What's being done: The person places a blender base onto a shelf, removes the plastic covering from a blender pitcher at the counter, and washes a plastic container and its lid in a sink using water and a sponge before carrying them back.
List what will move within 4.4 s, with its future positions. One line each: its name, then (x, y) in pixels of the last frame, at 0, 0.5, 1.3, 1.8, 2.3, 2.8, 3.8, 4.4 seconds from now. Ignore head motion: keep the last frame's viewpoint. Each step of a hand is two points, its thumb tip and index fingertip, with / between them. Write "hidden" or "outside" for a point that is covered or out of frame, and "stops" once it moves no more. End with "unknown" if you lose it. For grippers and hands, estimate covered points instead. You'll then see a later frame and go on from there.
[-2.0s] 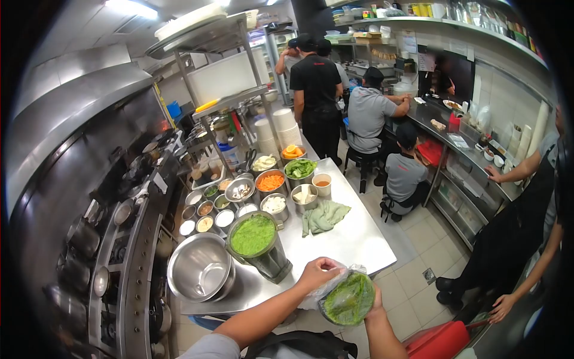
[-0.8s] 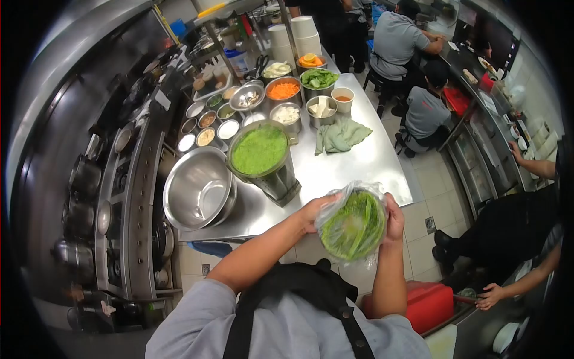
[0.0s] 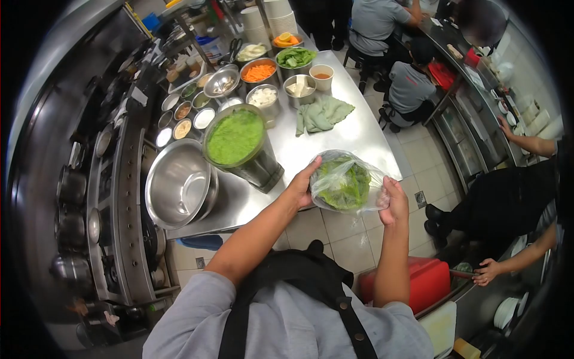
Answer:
green-stained tub lined with a clear plastic bag: (343, 183) (336, 161) (332, 165) (327, 176) (328, 174) (326, 159) (198, 192) hidden
left hand: (319, 154)/(333, 158) (310, 146)/(320, 144) (316, 164)/(308, 164) (319, 165)/(311, 149) (317, 145)/(313, 146) (307, 138)/(309, 136) (124, 248)/(127, 244) (103, 279)/(105, 277)
right hand: (386, 176)/(388, 179) (367, 181)/(362, 183) (332, 181)/(356, 149) (334, 175)/(346, 156) (318, 198)/(342, 170) (324, 177)/(345, 150) (179, 254)/(179, 252) (132, 244)/(138, 245)

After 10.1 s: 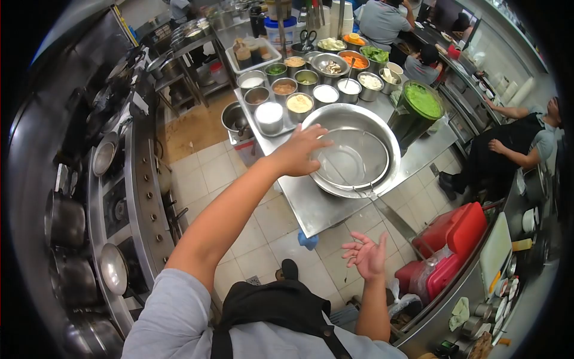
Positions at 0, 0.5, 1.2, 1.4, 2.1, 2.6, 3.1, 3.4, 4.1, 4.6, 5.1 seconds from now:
left hand: (310, 161)/(327, 142) (136, 269)/(135, 260) unknown
right hand: (384, 230)/(351, 232) (246, 267)/(252, 263) (160, 350)/(162, 346) outside/(154, 358) outside unknown

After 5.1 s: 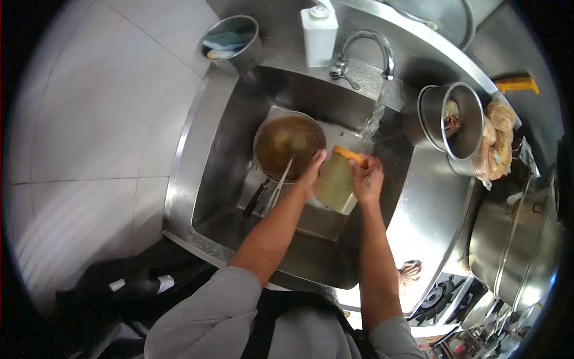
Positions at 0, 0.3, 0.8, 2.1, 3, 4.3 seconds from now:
translucent yellowish plastic container: (338, 183) (335, 175) (307, 180) (332, 159) (344, 163) (253, 184)
round orange lid: (349, 155) (356, 155) (341, 185) (365, 159) hidden hidden
green scouring sponge: (224, 42) (224, 42) (224, 42) (224, 42) (224, 42) (215, 11)
left hand: (320, 145)/(318, 148) (303, 157)/(323, 160) (288, 172)/(292, 138) (307, 147)/(316, 122) (347, 142)/(338, 111) (215, 148)/(221, 171)
right hand: (355, 158)/(363, 156) (359, 161)/(366, 163) (350, 158)/(332, 157) (367, 172)/(377, 144) (365, 136)/(364, 133) (224, 13)/(226, 5)

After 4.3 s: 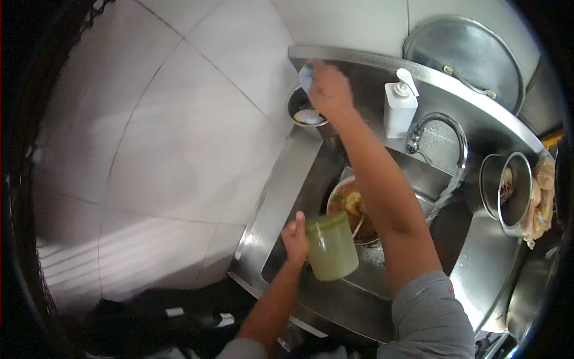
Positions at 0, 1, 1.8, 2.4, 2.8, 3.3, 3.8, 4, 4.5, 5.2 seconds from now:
translucent yellowish plastic container: (331, 247) (388, 283) (393, 287) (394, 288) (401, 289) (406, 272) (410, 258) (418, 260) (426, 250) (437, 230)
green scouring sponge: (307, 79) (413, 264) (410, 263) (426, 274) (434, 272) (448, 260) hidden hidden hidden hidden
left hand: (301, 211)/(303, 232) (419, 227)/(402, 240) (422, 237)/(405, 248) (403, 226)/(397, 245) (409, 225)/(401, 245) (396, 215)/(415, 232) (382, 236)/(404, 229) (397, 248)/(416, 239) (413, 245)/(427, 243) (411, 211)/(435, 216)
right hand: (316, 82)/(316, 73) (421, 257)/(415, 258) (427, 259)/(423, 263) (439, 264)/(425, 266) (444, 263)/(435, 271) (459, 256)/(447, 260) (388, 290)/(397, 272) (403, 257)/(414, 251) (420, 253)/(436, 247) (427, 227)/(445, 226)

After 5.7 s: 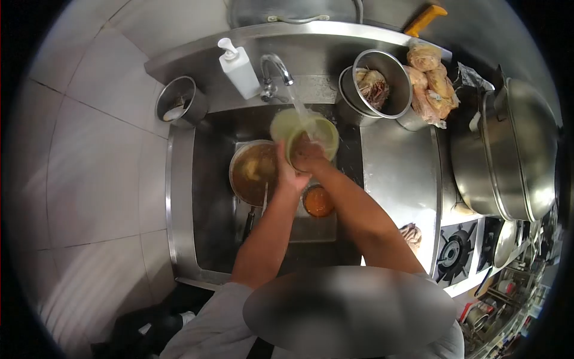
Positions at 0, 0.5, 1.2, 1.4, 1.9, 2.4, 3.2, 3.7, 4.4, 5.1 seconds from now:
translucent yellowish plastic container: (303, 136) (288, 146) (287, 174) (299, 165) (298, 166) (315, 142) (287, 187) (337, 149) (407, 173) (407, 173)
green scouring sponge: hidden (271, 153) (301, 182) (319, 166) (317, 167) (323, 181) (332, 202) (377, 248) (395, 256) (390, 247)
left hand: (279, 138)/(302, 132) (281, 154)/(293, 148) (262, 161)/(273, 154) (279, 176)/(271, 149) (282, 182)/(269, 140) (276, 149)/(272, 151) (265, 184)/(278, 173) (301, 158)/(313, 160) (364, 181)/(357, 180) (323, 198)/(317, 196)
right hand: (287, 146)/(292, 133) (288, 148)/(287, 146) (305, 167)/(302, 163) (315, 143)/(316, 143) (310, 144)/(305, 147) (302, 172)/(301, 165) (317, 167)/(313, 166) (383, 237)/(370, 233) (402, 246)/(393, 236) (392, 243)/(386, 236)

